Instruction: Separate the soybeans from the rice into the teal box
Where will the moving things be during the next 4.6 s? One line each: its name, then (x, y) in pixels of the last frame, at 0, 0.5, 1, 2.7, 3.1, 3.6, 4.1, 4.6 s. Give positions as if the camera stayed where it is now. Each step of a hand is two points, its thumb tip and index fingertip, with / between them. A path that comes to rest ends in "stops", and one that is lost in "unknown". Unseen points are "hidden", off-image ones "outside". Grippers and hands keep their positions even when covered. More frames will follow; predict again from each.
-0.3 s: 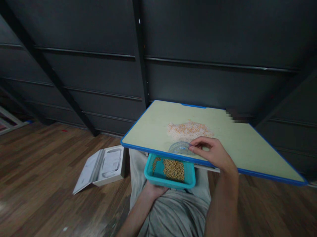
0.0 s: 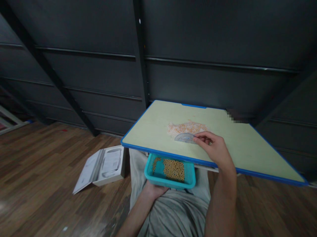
clear plastic protractor: (186, 138) (194, 130) (217, 129) (206, 138) (202, 140) (198, 140) (216, 139) (205, 138)
right hand: (194, 139)/(194, 139) (202, 132)/(204, 132) (226, 131)/(228, 131) (212, 138)/(212, 137) (208, 140)/(208, 137) (206, 139)/(205, 137) (222, 140)/(223, 137) (214, 140)/(213, 137)

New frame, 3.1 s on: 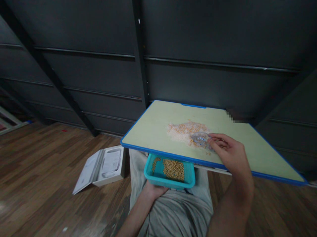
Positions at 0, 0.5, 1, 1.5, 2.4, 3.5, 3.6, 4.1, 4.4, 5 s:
clear plastic protractor: (202, 140) (197, 140) (216, 139) (205, 138) (197, 141) (184, 140) (184, 139) (184, 139) (183, 140) (180, 142)
right hand: (207, 140)/(208, 137) (206, 139)/(205, 136) (222, 140)/(223, 137) (213, 140)/(213, 137) (206, 142)/(204, 140) (192, 141)/(192, 141) (192, 141)/(192, 141) (192, 140)/(192, 140) (191, 141)/(191, 141) (188, 144)/(188, 143)

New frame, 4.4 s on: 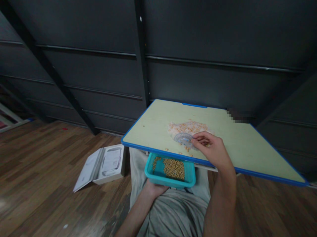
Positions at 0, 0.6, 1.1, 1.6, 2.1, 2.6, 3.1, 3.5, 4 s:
clear plastic protractor: (184, 139) (181, 142) (179, 144) (179, 145) stops
right hand: (192, 141)/(192, 140) (189, 143)/(189, 143) (188, 145)/(188, 145) stops

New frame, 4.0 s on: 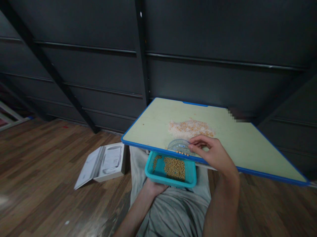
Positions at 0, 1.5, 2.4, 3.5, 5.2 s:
clear plastic protractor: (180, 146) (177, 146) (171, 145) (221, 148) (188, 146)
teal plastic box: (171, 170) (171, 170) (171, 170) (198, 182) hidden
left hand: (163, 162)/(169, 158) (165, 160)/(170, 157) (165, 161)/(171, 157) (187, 168)/(193, 168) unknown
right hand: (188, 146)/(188, 146) (187, 147)/(186, 146) (180, 146)/(179, 146) (231, 149)/(231, 149) (197, 146)/(196, 147)

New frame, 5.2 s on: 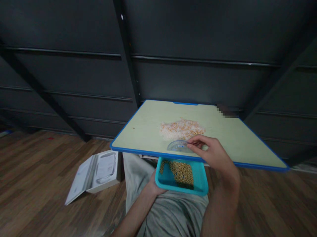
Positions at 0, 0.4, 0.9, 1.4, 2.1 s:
clear plastic protractor: (179, 146) (179, 137) (181, 134) (181, 135) (179, 137)
right hand: (187, 145)/(186, 146) (187, 137)/(186, 137) (190, 134)/(190, 134) (189, 135)/(188, 135) (188, 136)/(186, 136)

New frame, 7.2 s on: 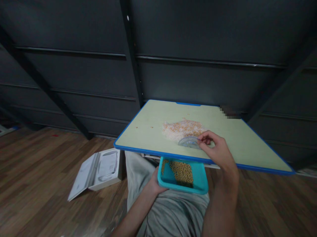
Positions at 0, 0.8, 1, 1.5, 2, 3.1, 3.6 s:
clear plastic protractor: (190, 142) (210, 131) (218, 134) (220, 136) (211, 135) (205, 135) (202, 135)
right hand: (199, 142)/(199, 142) (216, 135)/(219, 134) (223, 136)/(227, 136) (223, 135)/(227, 138) (213, 135)/(216, 134) (207, 135)/(208, 132) (204, 135)/(204, 131)

